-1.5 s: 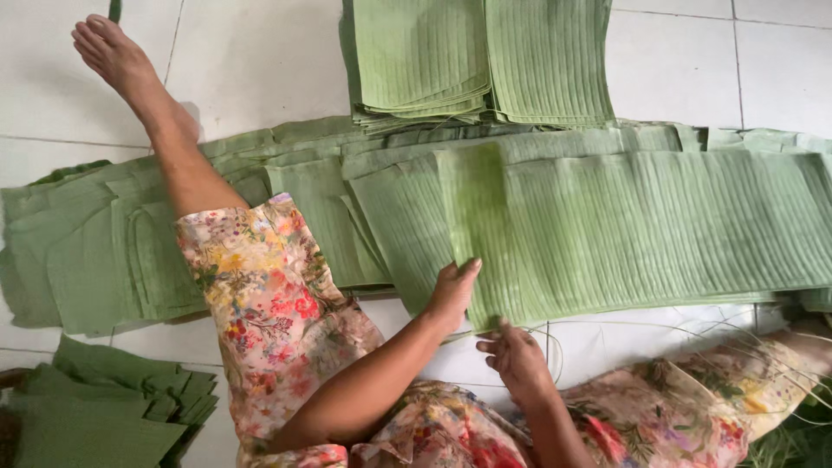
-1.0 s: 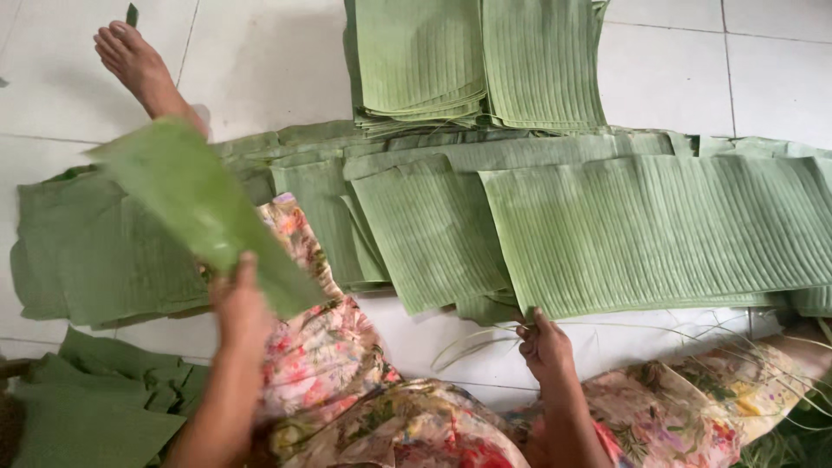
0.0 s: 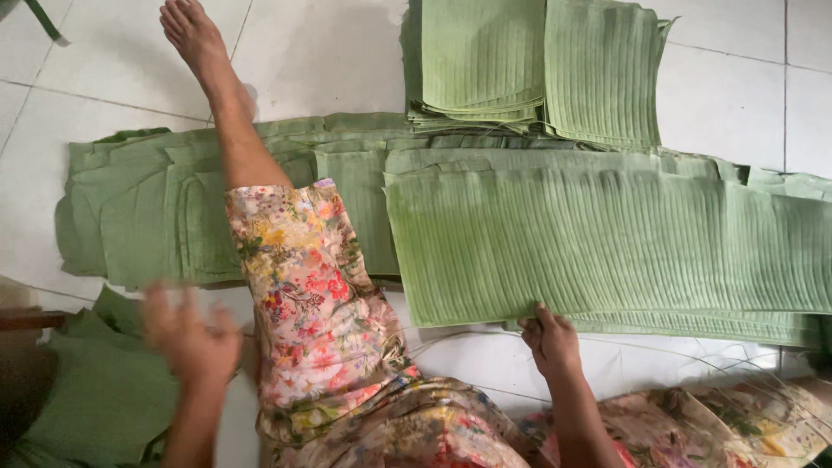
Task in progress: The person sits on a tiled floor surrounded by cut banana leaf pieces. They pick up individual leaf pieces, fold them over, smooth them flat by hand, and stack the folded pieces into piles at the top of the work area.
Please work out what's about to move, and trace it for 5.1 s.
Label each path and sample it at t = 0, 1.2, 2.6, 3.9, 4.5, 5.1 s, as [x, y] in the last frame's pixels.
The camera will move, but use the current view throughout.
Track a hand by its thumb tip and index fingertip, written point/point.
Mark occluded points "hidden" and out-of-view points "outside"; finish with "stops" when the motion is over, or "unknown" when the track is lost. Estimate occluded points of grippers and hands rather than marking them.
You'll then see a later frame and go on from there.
long banana leaf strip: [585, 244] [683, 246] [617, 219] [561, 217] [598, 276] [486, 249]
left hand: [242, 242]/[209, 210] [486, 253]/[489, 224] [489, 241]/[499, 213] [477, 255]/[492, 236] [482, 256]/[486, 223] [415, 201]/[406, 175]
right hand: [546, 305]/[543, 320] [638, 354]/[629, 347] [585, 297]/[578, 297] [540, 277]/[526, 287] [587, 347]/[577, 347] [461, 324]/[456, 335]

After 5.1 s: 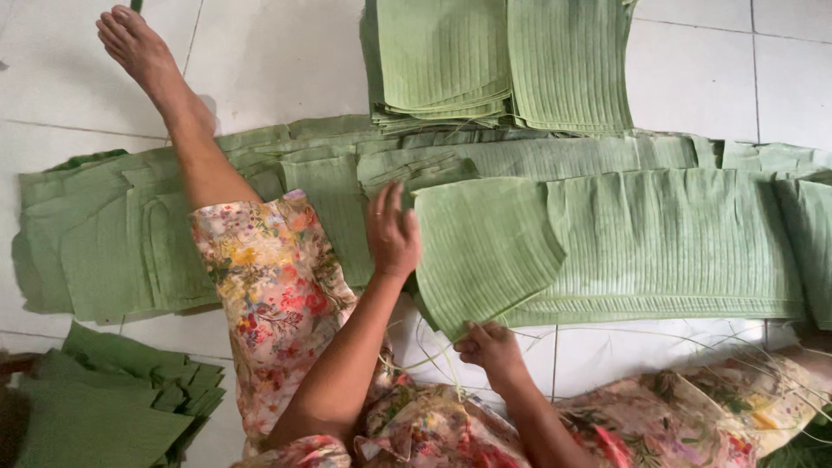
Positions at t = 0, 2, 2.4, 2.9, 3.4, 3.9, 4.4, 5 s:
stack of banana leaf squares: [443, 254] [443, 254] [443, 254] [443, 254] [401, 270] [390, 261] [415, 294] outside
left hand: [418, 214]/[407, 190] [101, 275]/[76, 269] outside [402, 308]/[411, 289] [346, 322]/[331, 306] [356, 320]/[360, 324] [326, 354]/[322, 322] [493, 22]/[494, 27]
right hand: [472, 322]/[469, 332] [519, 353]/[522, 344] [497, 357]/[503, 356] [517, 398]/[512, 401] outside [463, 305]/[472, 282] [453, 398]/[466, 428] [462, 380]/[457, 406]

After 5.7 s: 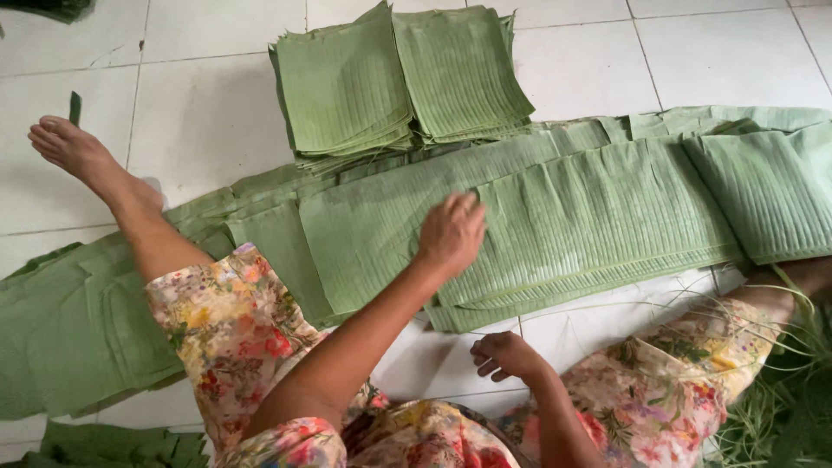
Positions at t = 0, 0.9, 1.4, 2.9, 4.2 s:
long banana leaf strip: [598, 218] [560, 223] [566, 222] [549, 230] [577, 236]
left hand: [482, 227]/[480, 207] [431, 296]/[433, 283] [441, 292]/[448, 277] [429, 275]/[438, 252] [393, 224]/[382, 202]
right hand: [481, 345]/[476, 355] [462, 301]/[460, 310] [485, 298]/[479, 305] [458, 410]/[461, 405] [449, 332]/[440, 341]

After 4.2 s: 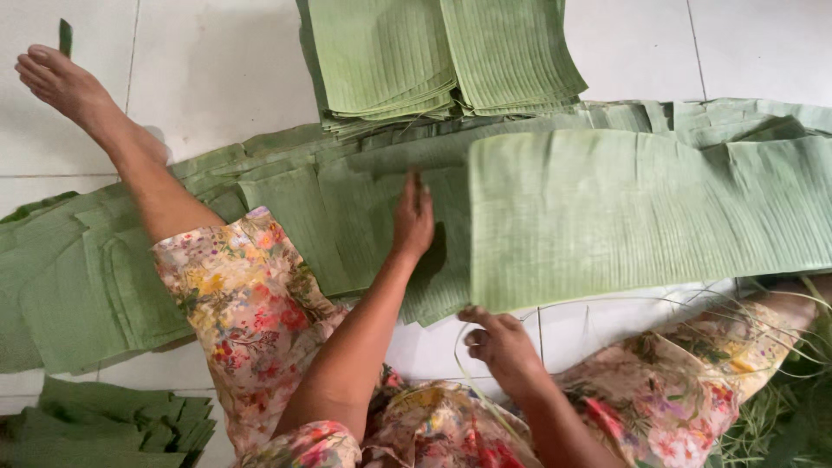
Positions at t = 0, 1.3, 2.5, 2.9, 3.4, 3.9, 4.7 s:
long banana leaf strip: [637, 214] [627, 203] [593, 205] [597, 207] [620, 207] [640, 240] [555, 201]
left hand: [429, 187]/[417, 161] [471, 270]/[487, 255] [464, 254]/[473, 226] [465, 258]/[476, 230] [476, 273]/[488, 259] [470, 244]/[472, 212] [462, 256]/[469, 227]
right hand: [482, 309]/[470, 318] [524, 279]/[523, 285] [415, 345]/[416, 356] [561, 391]/[566, 379] [530, 285]/[524, 291] [590, 336]/[591, 332] [468, 375]/[471, 381]

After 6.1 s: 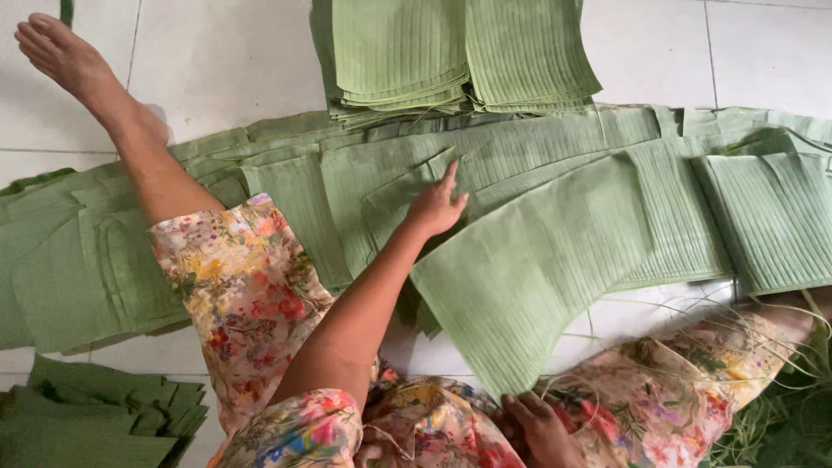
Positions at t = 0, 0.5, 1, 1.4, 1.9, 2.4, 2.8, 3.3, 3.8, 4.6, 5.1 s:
long banana leaf strip: [533, 266] [499, 214] [496, 219] [497, 219] [521, 288] hidden hidden hidden hidden hidden hidden
stack of banana leaf squares: [403, 214] [403, 214] [403, 214] [403, 214] [403, 214] [440, 244] [440, 251] [424, 249] [433, 263] [452, 293] [474, 305]
thin banana leaf scrap: hidden hidden hidden hidden hidden hidden hidden [485, 225] [574, 256] [775, 326] [775, 326]
left hand: [470, 200]/[459, 160] [465, 243]/[471, 212] [477, 260]/[490, 245] [480, 265]/[490, 250] [470, 225]/[466, 187] [462, 245]/[465, 213] [465, 249]/[470, 221] [465, 256]/[472, 242] [463, 261]/[461, 243] [409, 311]/[405, 309] [415, 321]/[414, 297]
right hand: [511, 390]/[511, 400] [479, 368]/[479, 372] [555, 283]/[558, 273] [525, 268]/[520, 277] [531, 383]/[522, 386] [485, 377]/[481, 378] [574, 331]/[572, 325] [506, 262]/[512, 266] unknown

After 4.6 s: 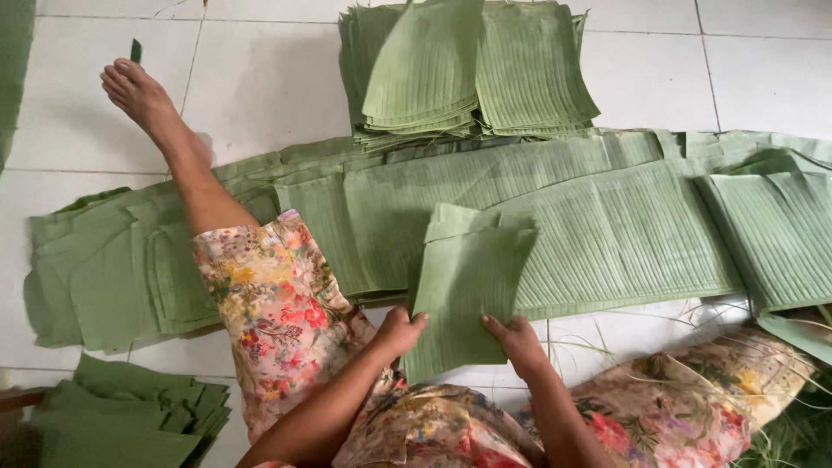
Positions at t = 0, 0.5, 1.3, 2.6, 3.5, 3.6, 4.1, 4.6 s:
stack of banana leaf squares: [468, 292] [489, 303] [540, 152] [529, 72] stops
long banana leaf strip: [611, 241] [611, 241] [611, 241] [586, 224] [603, 274] [596, 271] [596, 267] [592, 262]
rounded banana leaf piece: hidden hidden hidden hidden [420, 237] [418, 237] [445, 235] [68, 389]
left hand: [427, 315]/[424, 314] [433, 323]/[433, 301] [466, 198]/[464, 185] [460, 251]/[465, 232] [459, 248]/[456, 217] [453, 249]/[441, 216] [410, 253]/[399, 244] [118, 124]/[102, 120]
right hand: [488, 317]/[484, 319] [502, 329]/[502, 317] [529, 306]/[516, 312] [479, 287]/[472, 291] [574, 358]/[561, 361] [566, 359]/[554, 361] [561, 342]/[546, 348] [567, 341]/[556, 344]

